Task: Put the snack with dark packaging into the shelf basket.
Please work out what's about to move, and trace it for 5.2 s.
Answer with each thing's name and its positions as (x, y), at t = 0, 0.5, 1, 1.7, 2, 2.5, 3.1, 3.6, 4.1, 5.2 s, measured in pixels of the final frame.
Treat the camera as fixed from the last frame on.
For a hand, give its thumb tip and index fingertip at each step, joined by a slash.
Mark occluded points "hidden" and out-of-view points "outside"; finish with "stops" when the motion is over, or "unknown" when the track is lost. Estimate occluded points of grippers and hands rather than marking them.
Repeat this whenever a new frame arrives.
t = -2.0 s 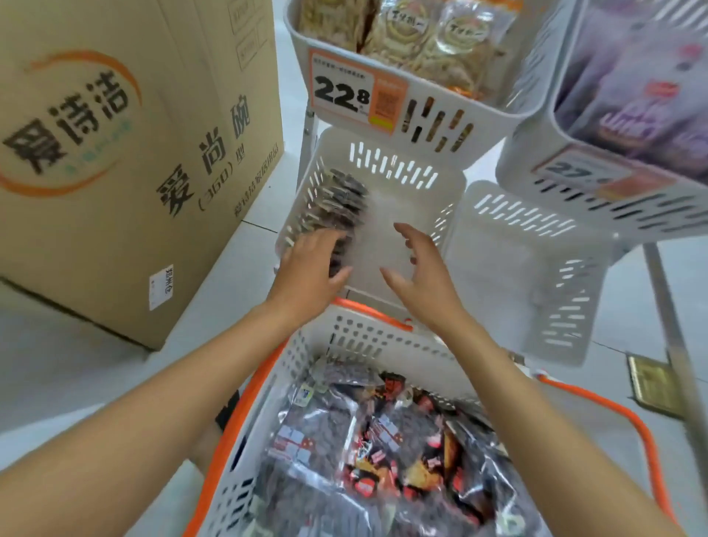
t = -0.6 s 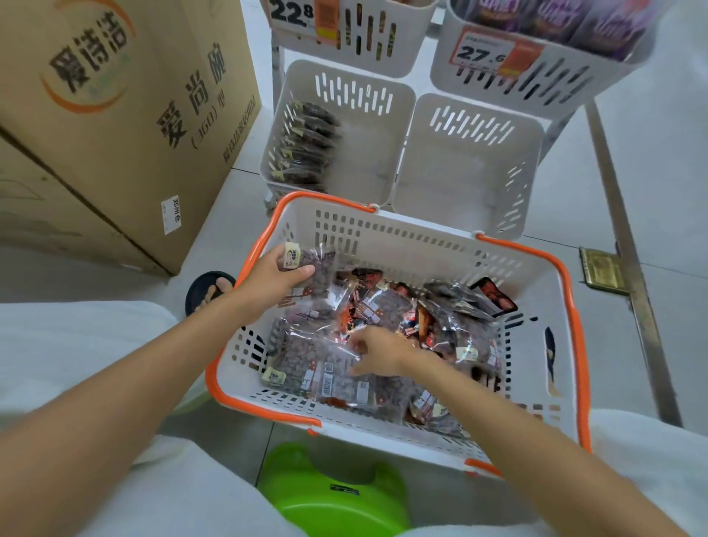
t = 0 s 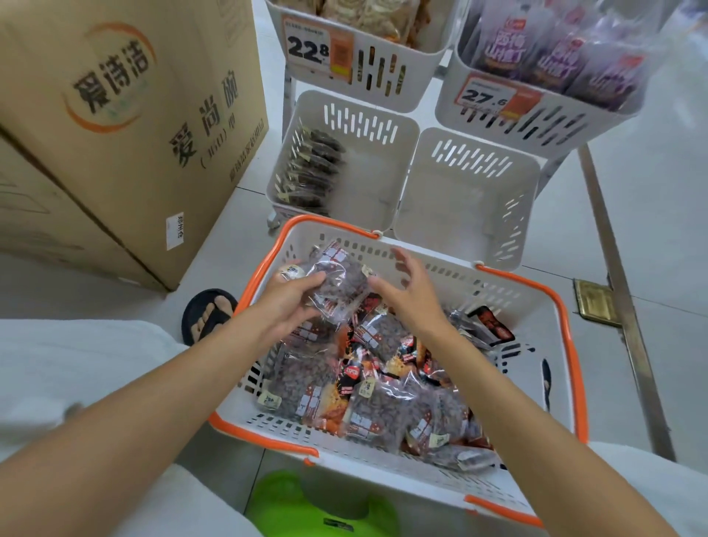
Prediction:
clear packet of dark snacks: (304, 286) (316, 265) (355, 260) (351, 219) (345, 222) (351, 220) stops
clear packet of dark snacks: (338, 279) (373, 258) (369, 252) (356, 207) (347, 212) (352, 208) stops
clear packet of dark snacks: hidden hidden hidden hidden hidden (316, 307) (345, 302) (340, 305) (363, 196) (355, 200)
clear packet of dark snacks: hidden hidden hidden hidden hidden hidden (391, 331) (376, 311) (374, 191) (358, 190)
left hand: (328, 283)/(318, 272) (338, 261)/(322, 248) (359, 292)/(363, 260) (317, 209)/(313, 167) (310, 206)/(313, 171) (311, 222)/(310, 195) (354, 298)/(350, 301) (348, 284)/(350, 284) (373, 218)/(360, 154) (325, 229)/(320, 197)
right hand: (363, 279)/(384, 248) (384, 262)/(381, 247) (360, 251)/(358, 210) (355, 229)/(358, 209) (352, 223)/(356, 212) (347, 288)/(341, 267) (388, 300)/(383, 245) (384, 309)/(381, 296) (383, 202)/(385, 177) (324, 298)/(331, 272)

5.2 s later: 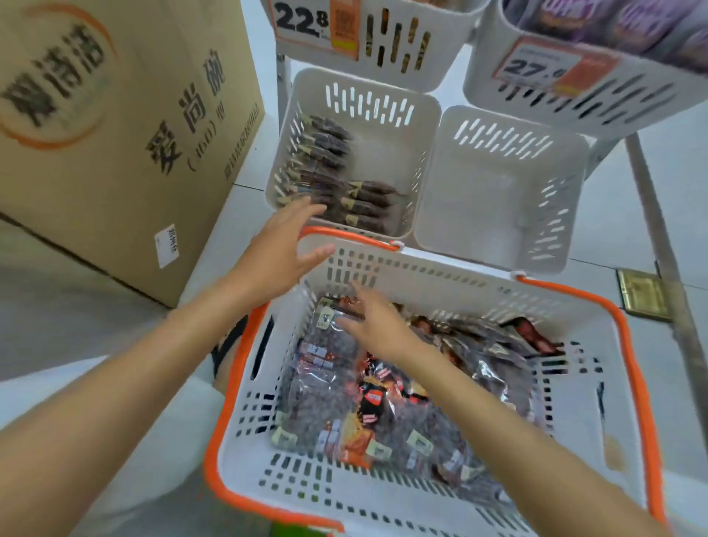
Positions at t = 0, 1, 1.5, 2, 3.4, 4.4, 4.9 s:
clear packet of dark snacks: (326, 341) (341, 299) (373, 235) (375, 165) (376, 175) stops
clear packet of dark snacks: hidden (397, 334) (389, 231) (378, 156) (377, 166) stops
clear packet of dark snacks: hidden hidden hidden hidden (317, 402) (347, 346) (373, 294)
clear packet of dark snacks: hidden hidden hidden hidden hidden (435, 432) (390, 293)
left hand: (335, 245)/(327, 205) (337, 292)/(329, 280) (391, 272)/(384, 222) (343, 199)/(326, 144) (327, 302)/(319, 257) (351, 332)/(336, 319) (400, 321)/(376, 274)
right hand: (338, 319)/(344, 287) (407, 334)/(398, 319) (395, 245)/(391, 224) (379, 170)/(383, 146) (317, 402)/(321, 385) (438, 416)/(444, 418) (400, 285)/(404, 227)

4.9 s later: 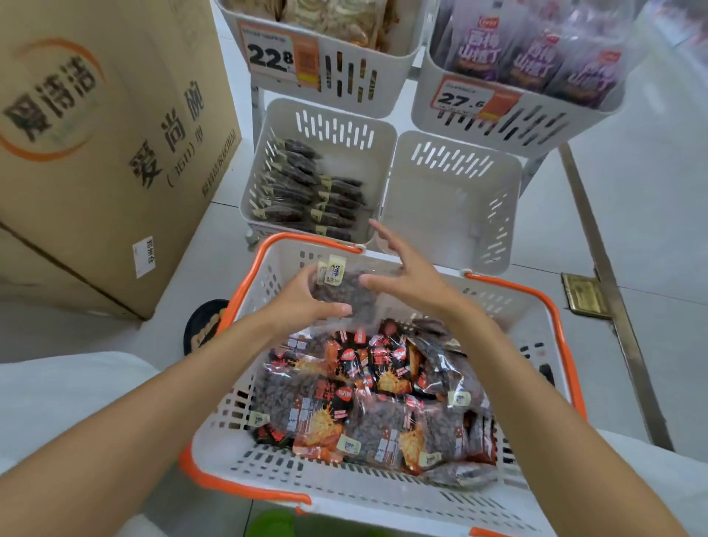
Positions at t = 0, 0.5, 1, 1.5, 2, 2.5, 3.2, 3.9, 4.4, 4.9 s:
clear packet of dark snacks: (337, 290) (359, 156) (343, 175) stops
clear packet of dark snacks: (352, 288) (362, 145) (339, 164) stops
clear packet of dark snacks: hidden hidden hidden hidden hidden hidden (380, 343) (375, 339) (326, 238) (272, 165)
clear packet of dark snacks: hidden hidden hidden hidden (460, 379) (460, 379) (447, 375) (406, 330) (349, 240) (345, 159)
left hand: (361, 311)/(341, 273) (323, 195)/(309, 151) (319, 199)/(296, 153) (339, 221)/(331, 186) (383, 311)/(380, 283) (408, 335)/(401, 309) (389, 340)/(381, 323) (390, 303)/(392, 316) (352, 247)/(346, 227) (272, 152)/(273, 149)
right hand: (360, 279)/(362, 230) (365, 160)/(372, 140) (340, 171)/(343, 165) (344, 220)/(348, 189) (471, 355)/(472, 318) (460, 357)/(461, 343) (441, 401)/(445, 351) (426, 313)/(434, 332) (358, 242)/(364, 200) (358, 169)/(366, 158)

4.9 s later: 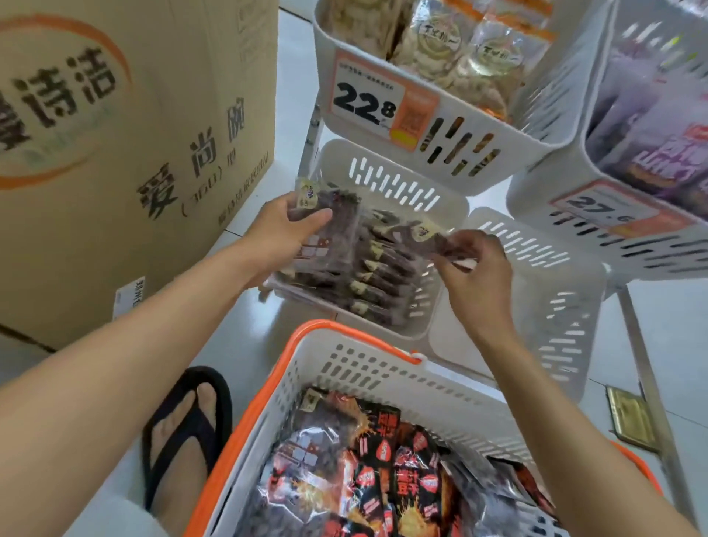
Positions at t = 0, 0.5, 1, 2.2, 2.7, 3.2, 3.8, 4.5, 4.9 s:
clear packet of dark snacks: (326, 227) (319, 214) (361, 172) (358, 184) stops
clear packet of dark snacks: (420, 238) (391, 204) hidden (398, 208) stops
clear packet of dark snacks: outside outside outside outside outside (431, 524) (419, 515) (341, 207) (333, 222)
clear packet of dark snacks: outside outside outside outside outside outside (460, 507) (354, 205) (339, 220)
left hand: (331, 211)/(333, 208) (319, 220)/(323, 202) (328, 231)/(300, 173) (387, 340)/(380, 303) (379, 518)/(379, 456) (446, 534)/(426, 510) (470, 489)/(429, 453) (342, 214)/(319, 164) (315, 249)/(298, 201)
right hand: (433, 252)/(448, 242) (401, 209)/(409, 193) (367, 185)/(370, 161) (407, 317)/(407, 280) outside outside (486, 523)/(485, 507) (341, 212)/(386, 190) (330, 234)/(373, 187)

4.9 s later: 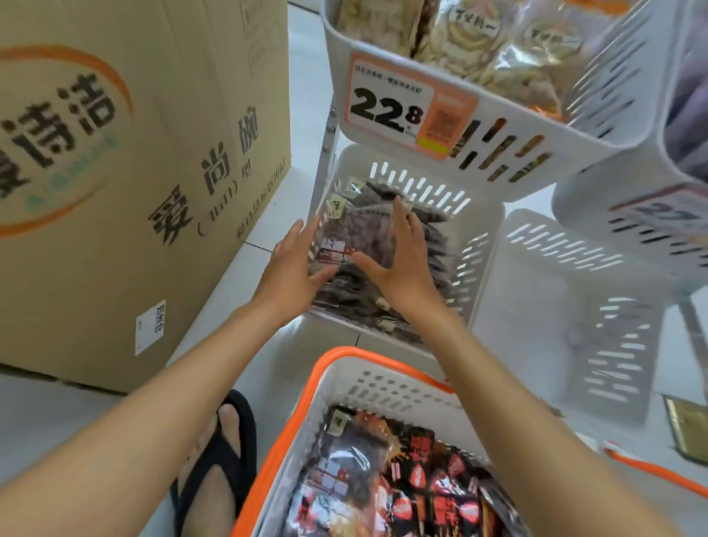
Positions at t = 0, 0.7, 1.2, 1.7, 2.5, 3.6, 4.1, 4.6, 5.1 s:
clear packet of dark snacks: hidden outside (391, 480) (401, 499) (416, 490) (358, 244) (344, 273) stops
clear packet of dark snacks: hidden hidden hidden (514, 522) (474, 518) (367, 225) (356, 236) stops
clear packet of dark snacks: (343, 460) (343, 460) (343, 460) (343, 460) (343, 460) (343, 460) (343, 460) (346, 475) (423, 514)
left hand: (336, 265)/(316, 213) (342, 488)/(343, 411) (414, 517)/(378, 467) (424, 472)/(419, 484) (478, 533)/(422, 449) (353, 255)/(329, 204) (359, 363)/(321, 285) (357, 510)/(367, 447) outside/(397, 465)
right hand: (351, 250)/(396, 195) outside (505, 523)/(503, 487) outside/(511, 497) (447, 531)/(494, 412) (348, 279)/(392, 216) (411, 365)/(427, 311) (357, 485)/(371, 442) outside/(517, 493)

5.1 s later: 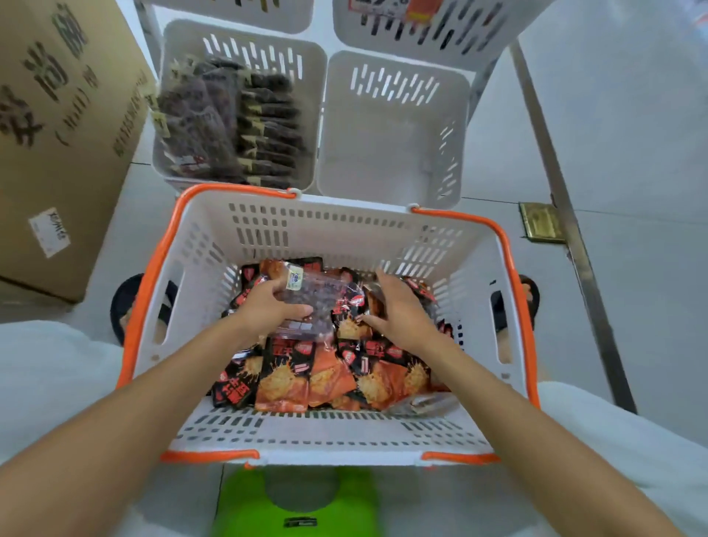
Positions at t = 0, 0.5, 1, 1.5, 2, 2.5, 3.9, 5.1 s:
clear packet of dark snacks: (310, 301) (301, 274) (291, 179) (258, 117) stops
clear packet of dark snacks: (382, 304) (331, 273) (299, 173) (263, 110) (254, 114) stops
clear packet of dark snacks: hidden hidden (395, 308) (395, 308) (395, 308) (395, 308) (307, 310) (306, 256)
clear packet of dark snacks: (426, 404) (426, 404) (426, 404) (426, 404) (426, 404) (426, 404) (407, 397) (333, 252)
left hand: (314, 311)/(289, 281) (308, 254)/(306, 258) (269, 151)/(264, 141) (226, 164)/(188, 84) (226, 169)/(188, 84) (297, 228)/(286, 160) (301, 327)/(314, 288) (319, 257)/(311, 227)
right hand: (364, 319)/(377, 272) (355, 248)/(344, 239) (298, 170)/(328, 138) (250, 111)/(280, 64) (241, 144)/(261, 66) (348, 248)/(350, 208) (408, 411)/(395, 399) (323, 275)/(337, 224)

